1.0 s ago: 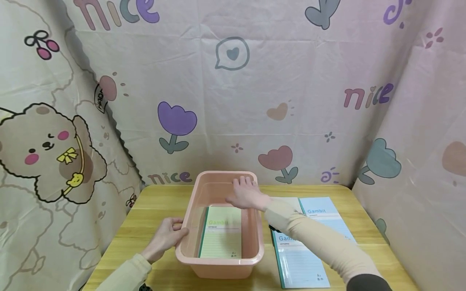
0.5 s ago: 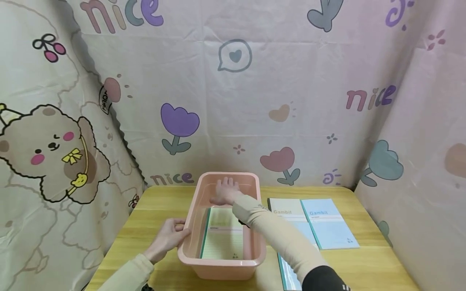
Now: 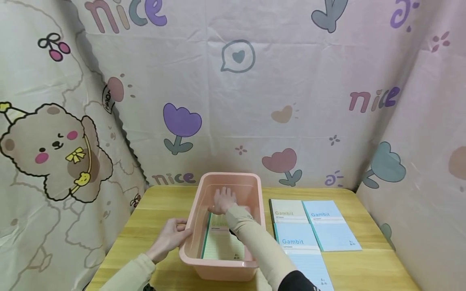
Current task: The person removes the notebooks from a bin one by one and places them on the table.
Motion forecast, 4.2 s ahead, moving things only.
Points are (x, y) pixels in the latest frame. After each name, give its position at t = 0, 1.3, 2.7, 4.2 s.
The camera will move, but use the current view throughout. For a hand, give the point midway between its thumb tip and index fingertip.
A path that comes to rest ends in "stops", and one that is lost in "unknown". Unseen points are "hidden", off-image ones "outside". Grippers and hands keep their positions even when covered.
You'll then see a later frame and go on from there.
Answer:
light green notebook: (224, 236) (224, 235) (223, 233) (231, 210)
right hand: (208, 203) (209, 221) (210, 222) (207, 187)

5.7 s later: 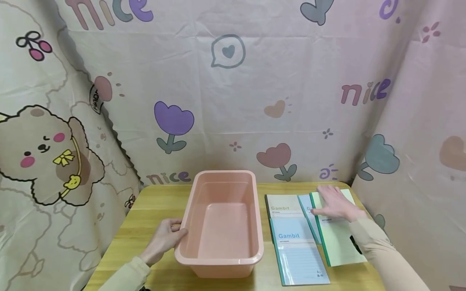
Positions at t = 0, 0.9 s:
light green notebook: (341, 227) (345, 246)
right hand: (311, 205) (315, 222)

